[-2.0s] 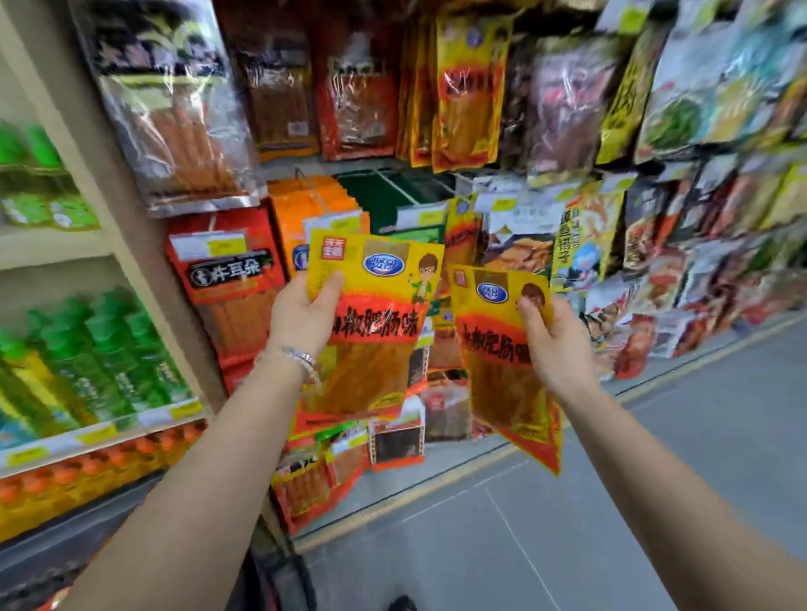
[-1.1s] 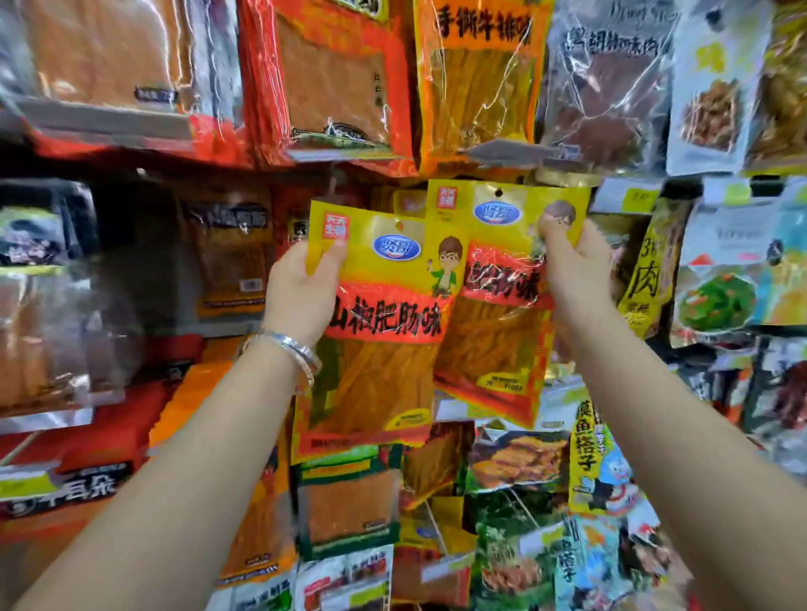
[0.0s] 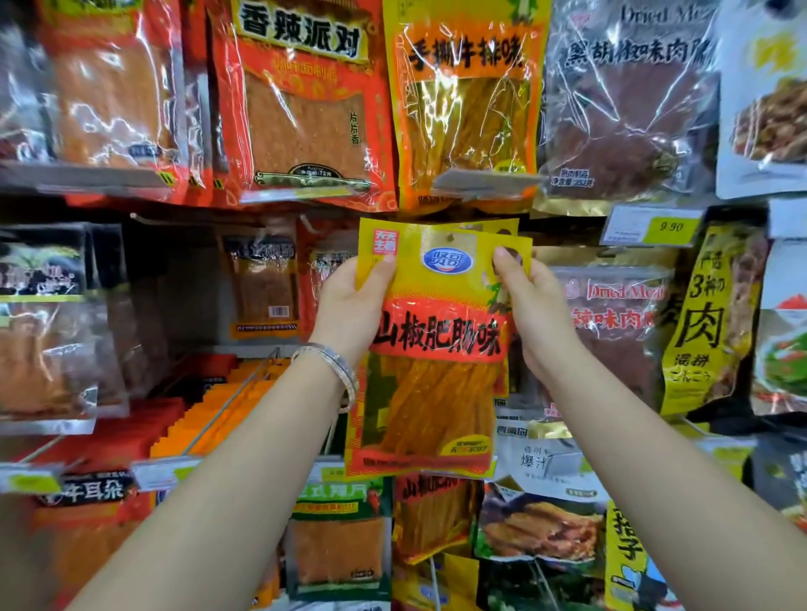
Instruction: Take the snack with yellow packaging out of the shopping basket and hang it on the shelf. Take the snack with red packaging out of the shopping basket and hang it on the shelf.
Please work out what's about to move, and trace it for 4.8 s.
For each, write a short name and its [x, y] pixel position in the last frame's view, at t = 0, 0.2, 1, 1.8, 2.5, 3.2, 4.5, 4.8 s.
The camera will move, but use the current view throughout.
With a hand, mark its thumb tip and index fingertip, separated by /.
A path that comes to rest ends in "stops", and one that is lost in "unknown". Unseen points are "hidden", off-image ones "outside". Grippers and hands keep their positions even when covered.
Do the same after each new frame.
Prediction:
yellow snack packet: [431, 350] [463, 348] [478, 334] [367, 292] stops
left hand: [391, 251]/[406, 263] [404, 256]/[388, 204] [441, 241]/[438, 178] [317, 558]/[331, 534] unknown
right hand: [493, 248]/[480, 263] [516, 234]/[508, 243] [512, 229]/[511, 252] [354, 511]/[360, 505] outside outside outside outside

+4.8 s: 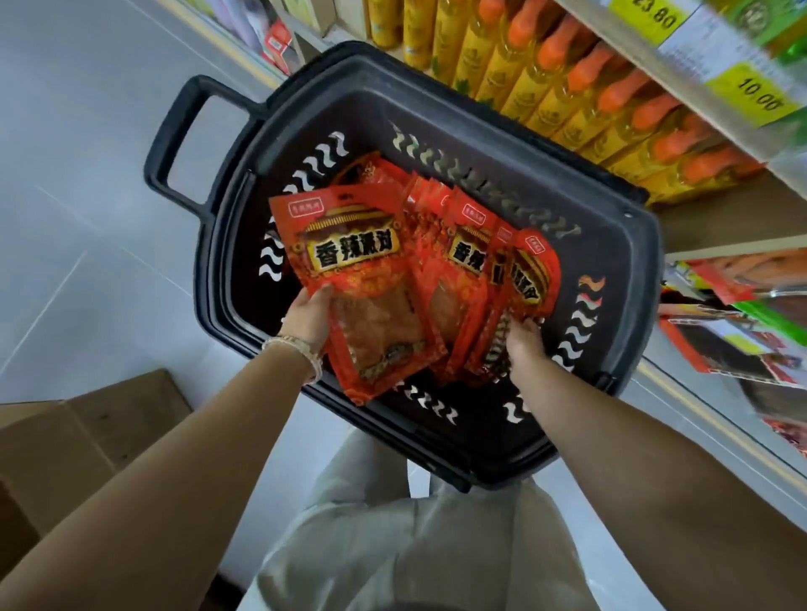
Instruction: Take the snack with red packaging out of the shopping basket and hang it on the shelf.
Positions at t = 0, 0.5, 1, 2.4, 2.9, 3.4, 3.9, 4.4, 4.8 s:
red snack packet: [359, 287] [346, 271] [344, 270] hidden hidden hidden hidden hidden hidden
red snack packet: [514, 302] [458, 296] [471, 296] hidden hidden hidden hidden hidden hidden
left hand: [326, 282]/[338, 284] [311, 270]/[317, 269] [314, 269]/[322, 271] unknown
right hand: [512, 314]/[514, 316] [465, 312]/[468, 304] [492, 321]/[511, 320] unknown

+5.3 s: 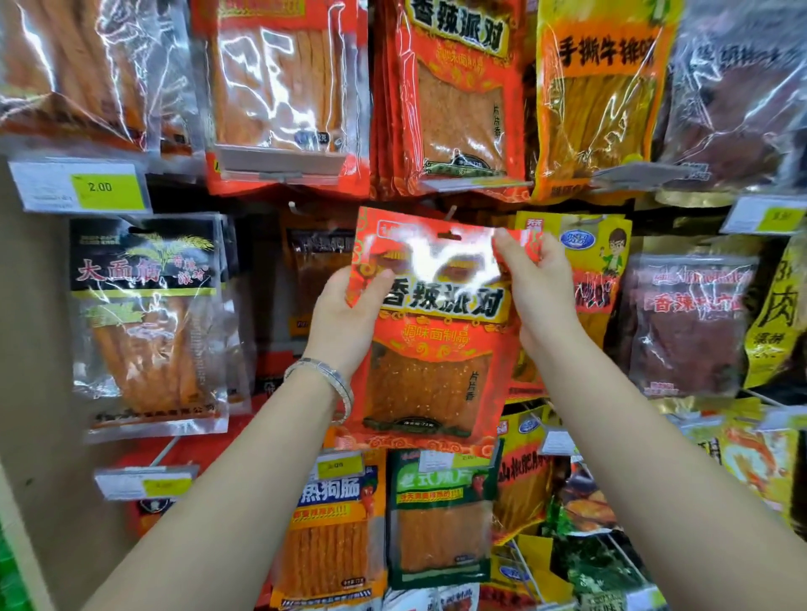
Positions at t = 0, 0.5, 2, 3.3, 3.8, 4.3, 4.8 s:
red snack packet: [435, 330] [459, 310] [419, 282] hidden hidden hidden hidden
left hand: [393, 273]/[390, 269] [441, 249]/[426, 179] [386, 344]/[385, 320] unknown
right hand: [501, 229]/[506, 226] [504, 197]/[515, 213] [432, 326]/[431, 313] outside outside outside outside

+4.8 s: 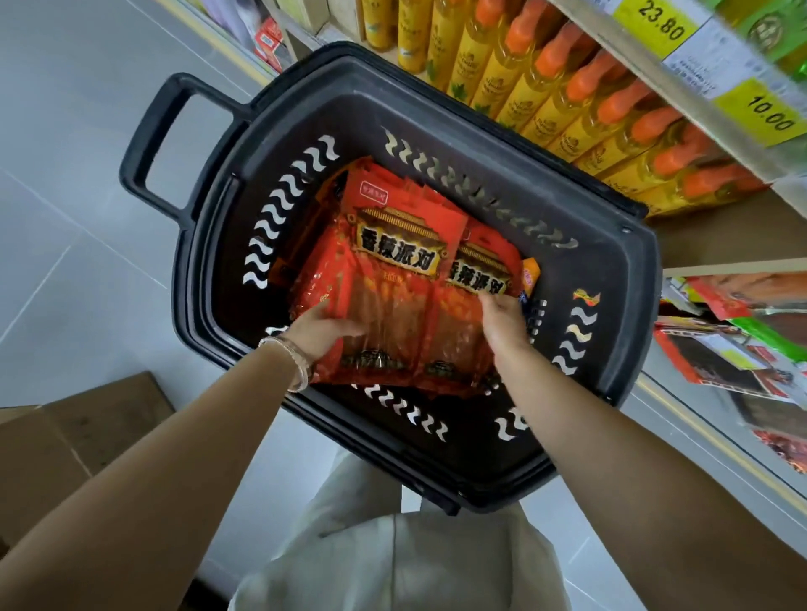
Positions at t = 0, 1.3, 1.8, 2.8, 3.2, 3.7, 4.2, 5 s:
red snack packet: [391, 277] outside hidden hidden hidden hidden hidden hidden
red snack packet: [469, 309] outside hidden hidden hidden hidden hidden hidden
left hand: [370, 326]/[354, 308] outside unknown
right hand: [482, 286]/[477, 302] outside unknown

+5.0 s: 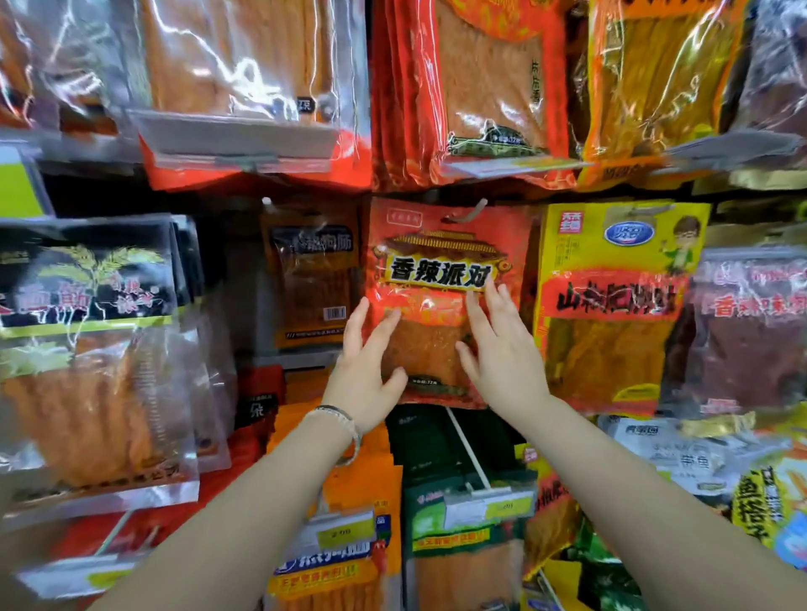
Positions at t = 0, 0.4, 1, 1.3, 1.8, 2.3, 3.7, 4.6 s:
red snack packet: [441, 300] [424, 282] [418, 349] hidden hidden hidden hidden hidden
left hand: [403, 364]/[398, 304] [400, 341]/[391, 298] outside outside unknown
right hand: [461, 344]/[471, 295] [441, 320]/[451, 279] [422, 602]/[411, 574] outside unknown

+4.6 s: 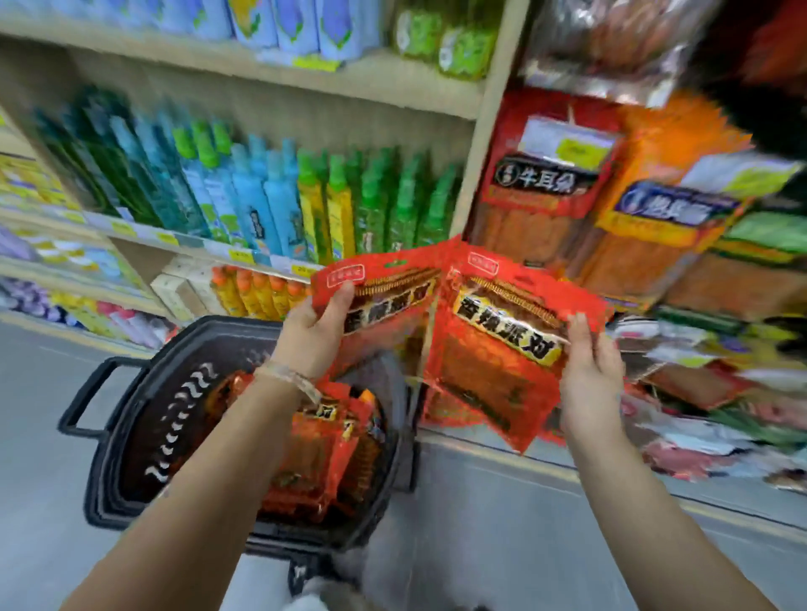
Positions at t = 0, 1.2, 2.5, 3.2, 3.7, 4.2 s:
red snack packet: [381, 309] outside outside outside outside outside
red snack packet: [502, 346] outside hidden hidden hidden hidden
left hand: [348, 281]/[358, 290] outside outside outside outside outside
right hand: [577, 314]/[557, 325] outside outside outside outside outside

